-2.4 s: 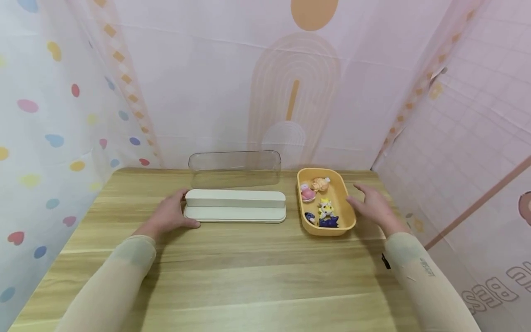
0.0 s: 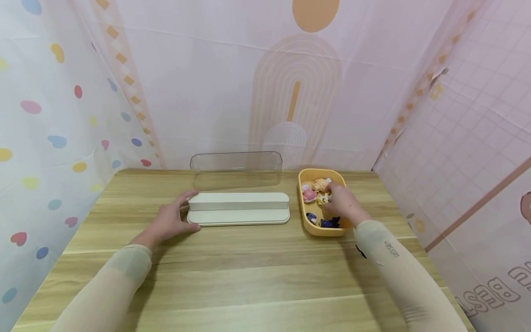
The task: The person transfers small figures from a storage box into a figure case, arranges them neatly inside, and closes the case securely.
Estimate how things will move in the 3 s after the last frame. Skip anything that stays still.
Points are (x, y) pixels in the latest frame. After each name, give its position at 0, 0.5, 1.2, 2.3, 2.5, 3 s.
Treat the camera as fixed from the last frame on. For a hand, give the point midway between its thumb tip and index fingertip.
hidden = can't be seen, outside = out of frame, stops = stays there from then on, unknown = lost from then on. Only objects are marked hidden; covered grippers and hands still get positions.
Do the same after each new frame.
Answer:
white and yellow figure: (324, 198) (326, 197) (326, 195) (325, 194) (326, 195) (326, 184)
right hand: (312, 198) (312, 194) (311, 193) (309, 194) (309, 194) (310, 182)

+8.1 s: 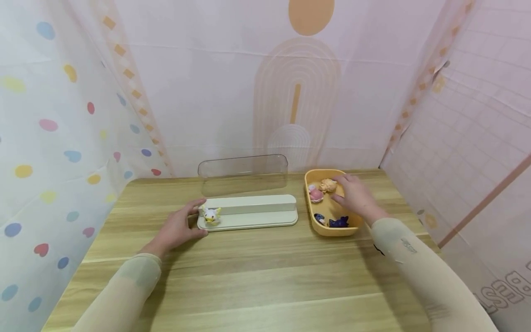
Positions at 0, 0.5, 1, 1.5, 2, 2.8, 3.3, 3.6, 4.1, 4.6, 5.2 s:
pink and white figure: (315, 195) (315, 195) (316, 196) (315, 195) (316, 198) (321, 196) (320, 190) (321, 191) (321, 191) (322, 190) (326, 186)
right hand: (319, 186) (308, 191) (302, 196) (301, 196) (303, 199) (305, 196) (308, 188) (306, 189) (306, 190) (308, 188) (311, 186)

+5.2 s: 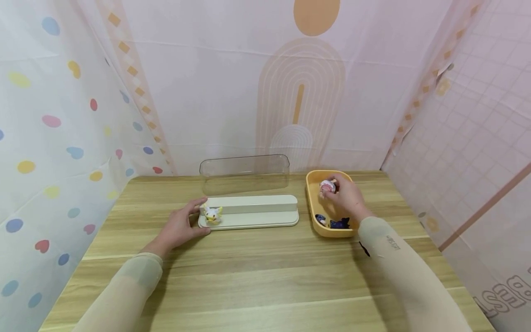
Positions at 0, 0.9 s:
pink and white figure: (328, 187) (281, 189)
right hand: (312, 186) (266, 187)

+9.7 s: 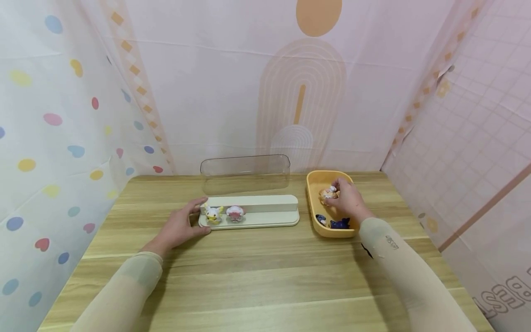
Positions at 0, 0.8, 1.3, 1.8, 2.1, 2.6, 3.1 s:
orange and white figure: (328, 195) (331, 186) (307, 187) (266, 204) (258, 209) (256, 210) (254, 212)
right hand: (316, 194) (319, 187) (295, 188) (257, 203) (248, 208) (246, 209) (244, 210)

